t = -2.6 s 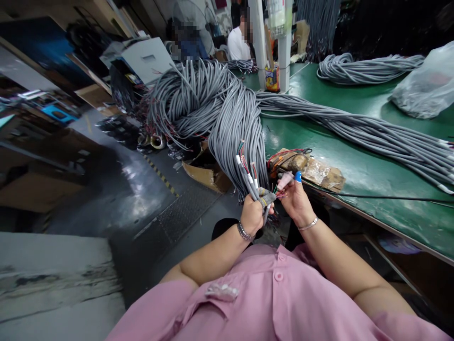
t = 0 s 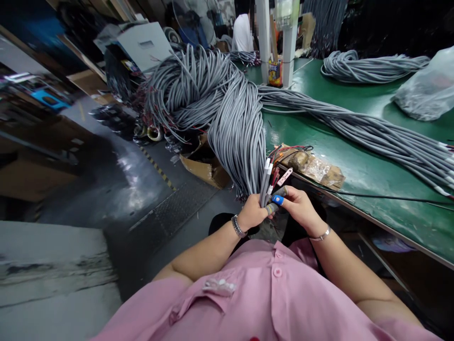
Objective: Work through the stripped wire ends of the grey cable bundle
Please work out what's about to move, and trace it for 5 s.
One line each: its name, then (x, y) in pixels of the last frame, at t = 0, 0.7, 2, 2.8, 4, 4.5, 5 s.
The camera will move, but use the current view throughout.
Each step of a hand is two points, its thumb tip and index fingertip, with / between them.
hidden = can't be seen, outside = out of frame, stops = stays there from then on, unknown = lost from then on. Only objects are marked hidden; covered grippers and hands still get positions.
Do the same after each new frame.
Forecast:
bunch of grey cable ends: (264, 191) (258, 192) (249, 191) (247, 191) (252, 186) (259, 183) (257, 186)
left hand: (281, 207)/(275, 210) (277, 207)/(272, 208) (269, 197)/(266, 202) (266, 194)/(265, 198) (274, 192)/(269, 195) (278, 190)/(272, 194) (277, 194)/(272, 197)
right hand: (276, 198)/(276, 200) (272, 195)/(276, 198) (271, 195)/(271, 196) (273, 195)/(275, 199) (289, 174)/(282, 180) (295, 169)/(284, 177) (299, 170)/(283, 177)

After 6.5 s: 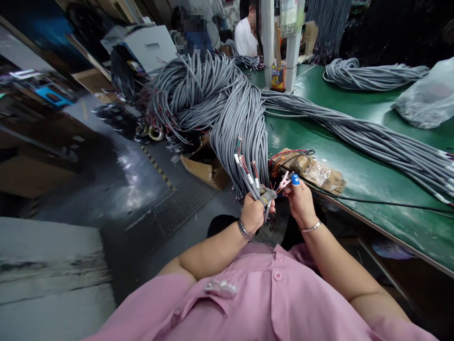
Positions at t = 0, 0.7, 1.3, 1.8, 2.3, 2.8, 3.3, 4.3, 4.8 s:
bunch of grey cable ends: (253, 189) (254, 191) (254, 190) (255, 189) (251, 193) (253, 191) (253, 192) (253, 192) (261, 194)
left hand: (275, 192)/(272, 195) (275, 193)/(272, 198) (274, 190)/(272, 194) (275, 190)/(273, 195) (272, 194)/(269, 199) (274, 192)/(273, 196) (273, 193)/(271, 197) (274, 194)/(270, 199) (282, 206)/(275, 208)
right hand: (295, 177)/(287, 183) (299, 174)/(287, 180) (295, 175)/(287, 180) (294, 174)/(286, 179) (297, 174)/(286, 181) (292, 175)/(286, 178) (298, 173)/(288, 180) (282, 190)/(279, 192) (278, 199)/(279, 199)

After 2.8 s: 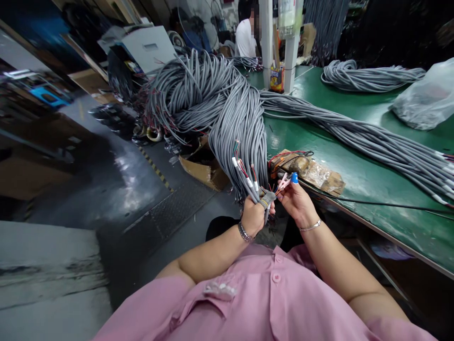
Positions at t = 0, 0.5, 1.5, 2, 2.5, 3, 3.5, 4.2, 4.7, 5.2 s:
left hand: (274, 193)/(272, 197) (273, 194)/(271, 198) (273, 196)/(270, 201) (281, 208)/(274, 209) (274, 199)/(270, 204) (279, 194)/(273, 199) (279, 193)/(274, 198) (274, 190)/(272, 197) (275, 191)/(272, 198) (276, 196)/(270, 199)
right hand: (291, 176)/(286, 180) (297, 174)/(287, 181) (282, 191)/(278, 194) (278, 201)/(278, 201) (279, 197)/(281, 204) (295, 175)/(284, 182) (293, 175)/(284, 181) (294, 176)/(282, 180) (293, 174)/(286, 179) (297, 178)/(285, 184)

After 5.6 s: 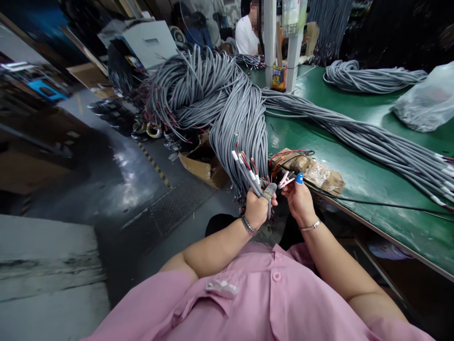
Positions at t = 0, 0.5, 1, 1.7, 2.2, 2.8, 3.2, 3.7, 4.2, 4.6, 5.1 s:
bunch of grey cable ends: (255, 186) (255, 187) (256, 187) (243, 194) (238, 194) (241, 195) (256, 200) (223, 215) (220, 210) (241, 194) (247, 198)
left hand: (275, 185)/(271, 191) (274, 185)/(270, 193) (276, 187)/(270, 191) (259, 192)/(262, 199) (254, 195)/(254, 199) (261, 206)/(262, 202) (270, 223)/(268, 213) (242, 219)/(255, 216) (235, 217)/(247, 215) (262, 199)/(270, 196) (268, 202)/(266, 208)
right hand: (299, 175)/(287, 181) (296, 178)/(285, 184) (293, 175)/(287, 178) (299, 187)/(292, 191) (263, 219)/(263, 218) (269, 214)/(273, 219) (256, 214)/(260, 211) (281, 218)/(278, 212) (287, 219)/(283, 214) (266, 218)/(267, 222) (274, 213)/(274, 214)

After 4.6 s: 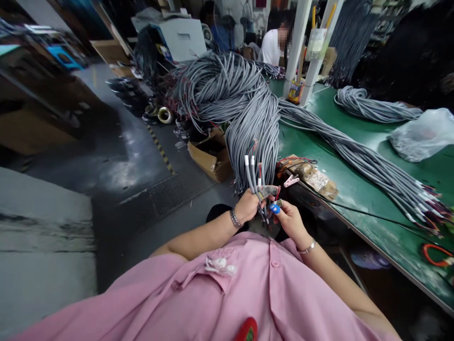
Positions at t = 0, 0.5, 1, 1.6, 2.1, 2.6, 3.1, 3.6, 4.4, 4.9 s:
bunch of grey cable ends: (254, 185) (258, 189) (263, 196) (253, 186) (254, 184) (253, 185) (262, 191) (255, 189) stops
left hand: (272, 191)/(277, 190) (276, 195)/(272, 200) (276, 210)/(269, 211) (269, 192)/(269, 197) (271, 190)/(270, 194) (269, 194)/(263, 199) (271, 207)/(266, 208) (270, 201)/(264, 204) (270, 197)/(264, 202) (270, 197)/(264, 201)
right hand: (272, 206)/(271, 211) (278, 204)/(277, 206) (276, 198)/(278, 200) (277, 197)/(278, 201) (276, 199)/(276, 202) (282, 201)/(278, 200) (276, 197)/(278, 192) (282, 198)/(279, 199) (276, 202)/(275, 203) (281, 196)/(279, 196)

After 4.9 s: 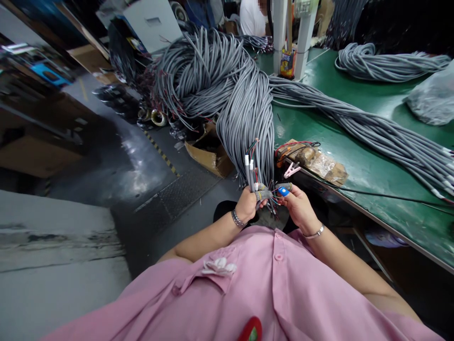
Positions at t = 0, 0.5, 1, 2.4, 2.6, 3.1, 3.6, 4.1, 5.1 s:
bunch of grey cable ends: (252, 182) (254, 184) (254, 185) (252, 184) (259, 177) (266, 173) (269, 173) (264, 177) (264, 177)
left hand: (270, 192)/(264, 198) (272, 196)/(267, 199) (272, 196)/(265, 200) (272, 193)/(265, 197) (276, 191)/(270, 194) (279, 184)/(278, 187) (281, 184)/(278, 188) (281, 188)/(276, 192) (281, 188)/(275, 191)
right hand: (281, 190)/(280, 189) (278, 190)/(280, 194) (282, 190)/(281, 195) (299, 180)/(289, 185) (301, 170)/(287, 176) (299, 164)/(289, 169) (302, 162)/(290, 169) (301, 167)/(291, 170) (305, 165)/(294, 171)

